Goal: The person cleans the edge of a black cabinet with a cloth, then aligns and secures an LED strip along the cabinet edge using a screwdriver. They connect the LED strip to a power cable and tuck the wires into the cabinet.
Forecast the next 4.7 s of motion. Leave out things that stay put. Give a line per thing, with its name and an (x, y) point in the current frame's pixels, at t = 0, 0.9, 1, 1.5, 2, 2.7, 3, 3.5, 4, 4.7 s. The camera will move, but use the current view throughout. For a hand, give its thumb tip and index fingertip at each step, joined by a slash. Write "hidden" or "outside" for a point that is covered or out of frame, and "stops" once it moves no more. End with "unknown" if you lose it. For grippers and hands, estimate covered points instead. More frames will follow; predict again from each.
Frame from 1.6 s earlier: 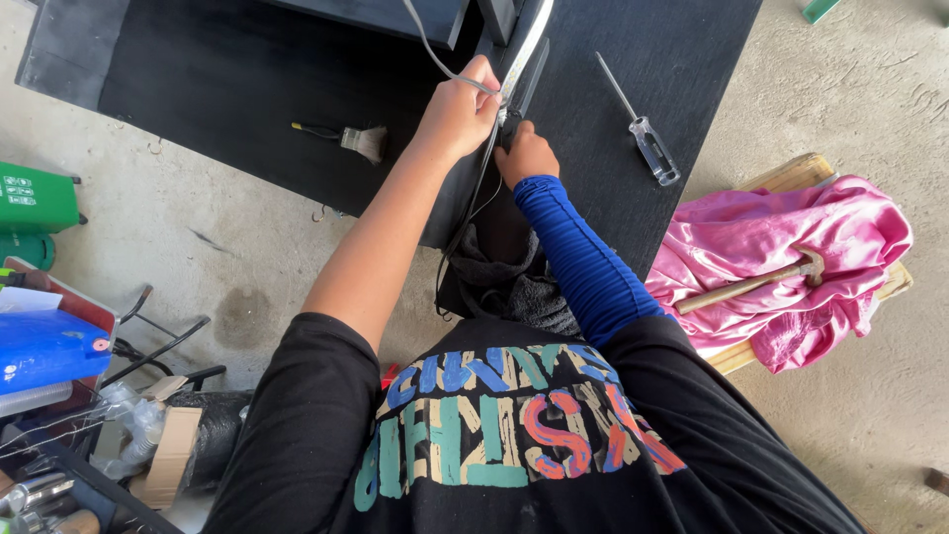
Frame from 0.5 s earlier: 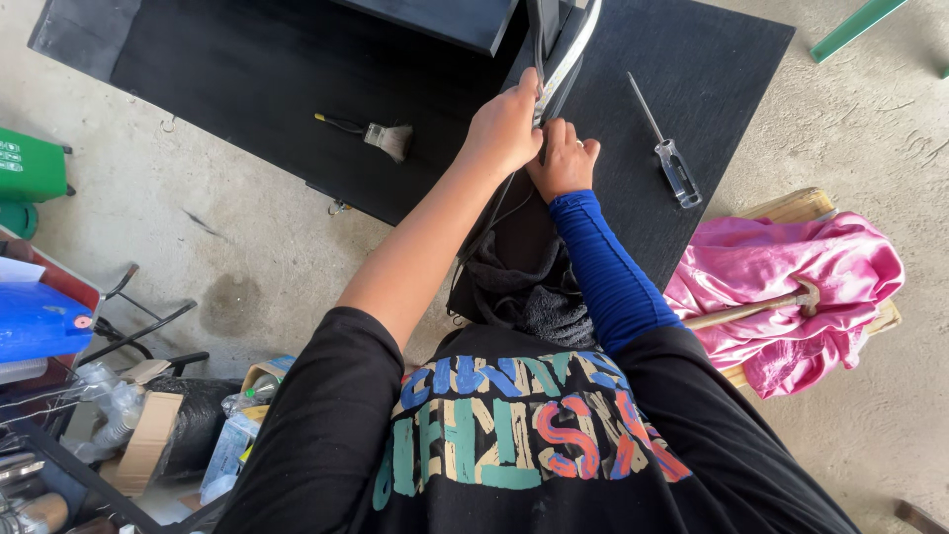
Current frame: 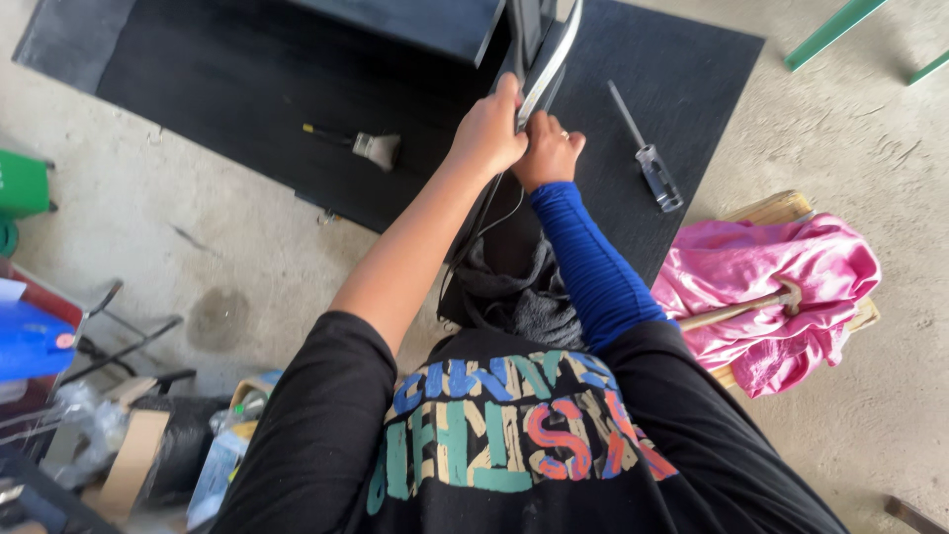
white LED strip: (555, 59) (560, 47) (560, 49) (559, 48) (558, 48) (561, 47) (562, 49) (536, 72) stops
black power cable: (519, 47) (518, 51) (517, 54) (515, 52) (526, 61) (526, 58) (527, 60) (516, 73) (516, 73) (558, 39)
thin black wire: (492, 223) (492, 223) (492, 223) (492, 223) (492, 223) (492, 223) (492, 223) (492, 223) (490, 226) (503, 206)
left hand: (526, 133)/(514, 97) (512, 141)/(507, 118) (511, 145)/(507, 123) (513, 150)/(508, 122) (511, 150)/(503, 140) (522, 128)/(503, 116) (520, 141)/(501, 124) (509, 143)/(493, 123) (471, 250)/(461, 253) (565, 245)/(543, 194)
right hand: (512, 135)/(528, 126) (509, 145)/(520, 137) (509, 144)/(519, 135) (508, 143)/(522, 142) (507, 141)/(507, 128) (515, 147)/(533, 130) (516, 142)/(524, 127) (545, 161)/(554, 160) (573, 111)/(577, 106) (582, 69)/(593, 72)

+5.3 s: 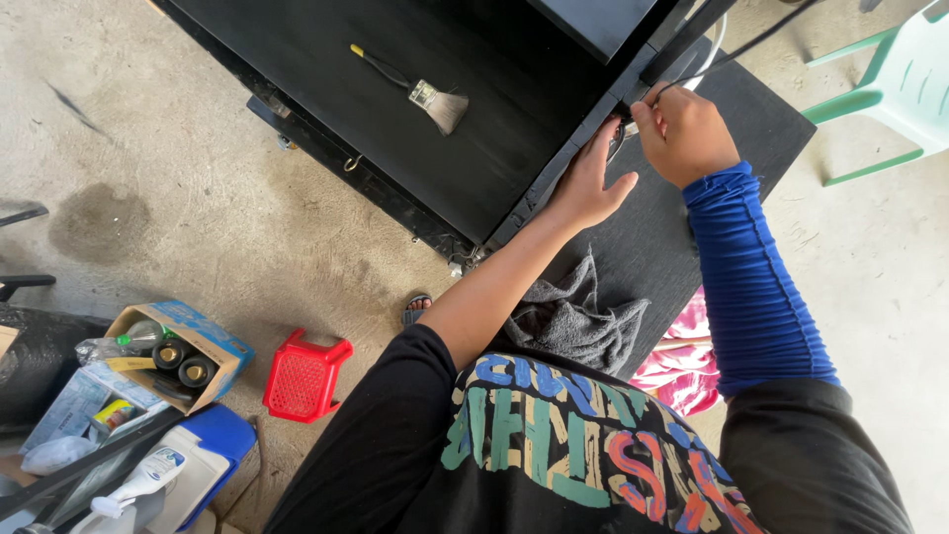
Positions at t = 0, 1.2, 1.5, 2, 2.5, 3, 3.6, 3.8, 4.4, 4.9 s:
white LED strip: (713, 49) (692, 78) (704, 66) (677, 87) (669, 83) (671, 79) (677, 79) (674, 75) (657, 76) (650, 74)
black power cable: (727, 58) (689, 67) (713, 71) (624, 71) (603, 52) (605, 47) (624, 38) (609, 21) (587, 21) (573, 18)
left hand: (640, 172)/(621, 106) (622, 166)/(610, 112) (614, 166)/(606, 119) (563, 137)/(561, 136) (545, 127)/(545, 113) (543, 127)/(548, 101) (538, 93)/(558, 76) (537, 96)/(555, 93) (524, 109)/(545, 110) (526, 114)/(549, 104)
right hand: (638, 109)/(647, 110) (626, 146)/(626, 121) (618, 151)/(624, 116) (565, 137)/(579, 132) (545, 127)/(562, 128) (546, 133)/(567, 125) (545, 127)/(602, 66) (539, 129)/(595, 60) (526, 134)/(594, 62) (523, 119)/(591, 64)

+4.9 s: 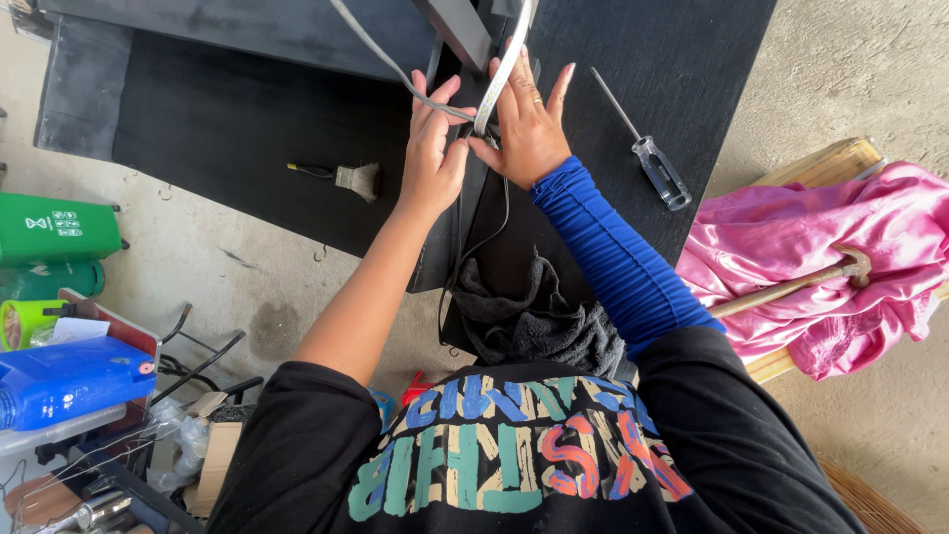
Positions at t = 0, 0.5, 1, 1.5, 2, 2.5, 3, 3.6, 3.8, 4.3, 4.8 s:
white LED strip: (507, 62) (507, 70) (498, 71) (502, 74) (486, 95) stops
black power cable: (396, 68) (444, 62) (415, 68) (435, 47) (439, 62) (468, 70) (481, 78) (488, 77) (487, 73) (489, 79) (485, 63)
left hand: (459, 140)/(472, 121) (468, 136)/(467, 114) (465, 136)/(466, 112) (471, 123)/(467, 103) (477, 118)/(468, 105) (475, 132)/(471, 112) (478, 136)/(477, 118) (480, 128)/(483, 108) (480, 123)/(481, 104) (478, 136)/(479, 109) (485, 125)/(477, 117)
right hand: (467, 142)/(502, 60) (476, 140)/(500, 54) (475, 132)/(500, 55) (473, 127)/(496, 34) (507, 156)/(520, 127) (503, 163)/(522, 92) (497, 159)/(520, 95) (497, 147)/(521, 87) (497, 145)/(519, 81) (500, 146)/(523, 88) (512, 83)/(522, 77)

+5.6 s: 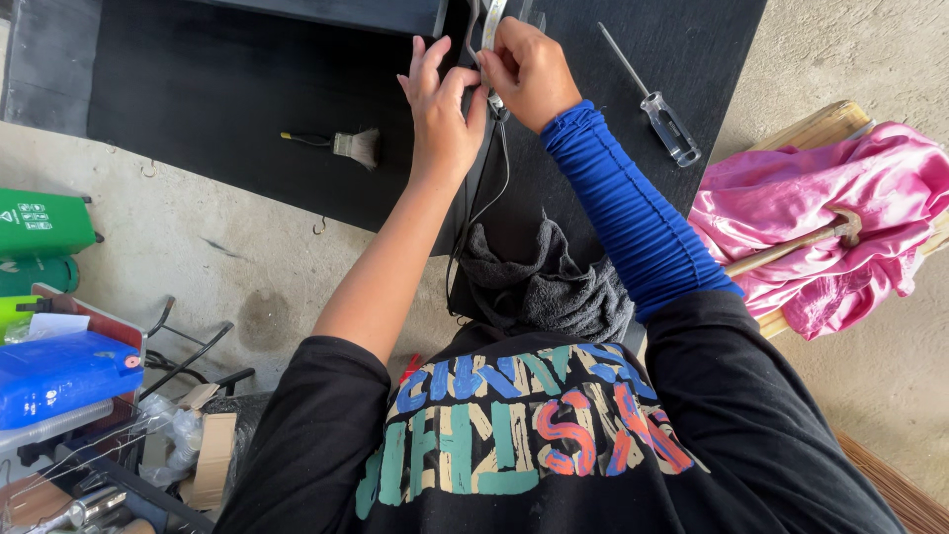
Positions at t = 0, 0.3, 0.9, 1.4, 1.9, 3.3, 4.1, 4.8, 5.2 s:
left hand: (484, 88)/(477, 87) (484, 84)/(475, 87) (481, 93)/(475, 83) (484, 94)/(477, 82) (484, 96)/(481, 80) (479, 91)/(474, 58) (464, 81)/(456, 45) stops
right hand: (482, 58)/(504, 59) (509, 81)/(533, 82) (500, 124)/(514, 107) (502, 120)/(504, 113) (493, 113)/(504, 110) (489, 114)/(516, 45) (560, 138)/(580, 130) (506, 182)/(512, 170) (502, 203)/(494, 176)

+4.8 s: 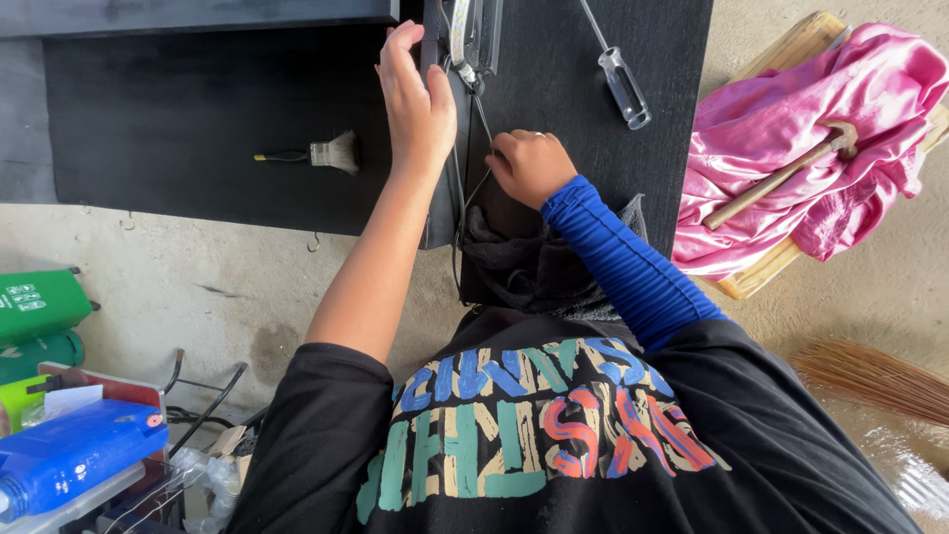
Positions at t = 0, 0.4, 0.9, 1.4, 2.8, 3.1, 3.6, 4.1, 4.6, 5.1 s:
dark gray cloth: (537, 267) (537, 267) (558, 261) (545, 210) (557, 174) (557, 173) (603, 252) (602, 183) (588, 208) (428, 163)
black power cable: (445, 27) (445, 27) (445, 27) (467, 89) (486, 84) (473, 92) (473, 113) hidden hidden hidden
thin black wire: (482, 179) (478, 177) (481, 171) (476, 195) (489, 189) (484, 193) (489, 161) (515, 137) (528, 181) (507, 212)
left hand: (431, 71)/(419, 30) (427, 71)/(415, 31) (466, 203)/(459, 203) (479, 253)/(453, 242) (475, 244)/(472, 247) (470, 244)/(466, 246) (470, 230)/(466, 231) (489, 242)/(487, 216) (488, 217)/(497, 200) (456, 256)/(462, 243)
right hand: (492, 164)/(495, 150) (492, 185)/(479, 160) (562, 234)/(550, 212) (519, 133)/(509, 98) (523, 109)/(511, 82) (530, 133)/(508, 124) (571, 233)/(565, 209) (580, 249)/(590, 185) (637, 188)/(644, 180) (549, 155)/(558, 128)

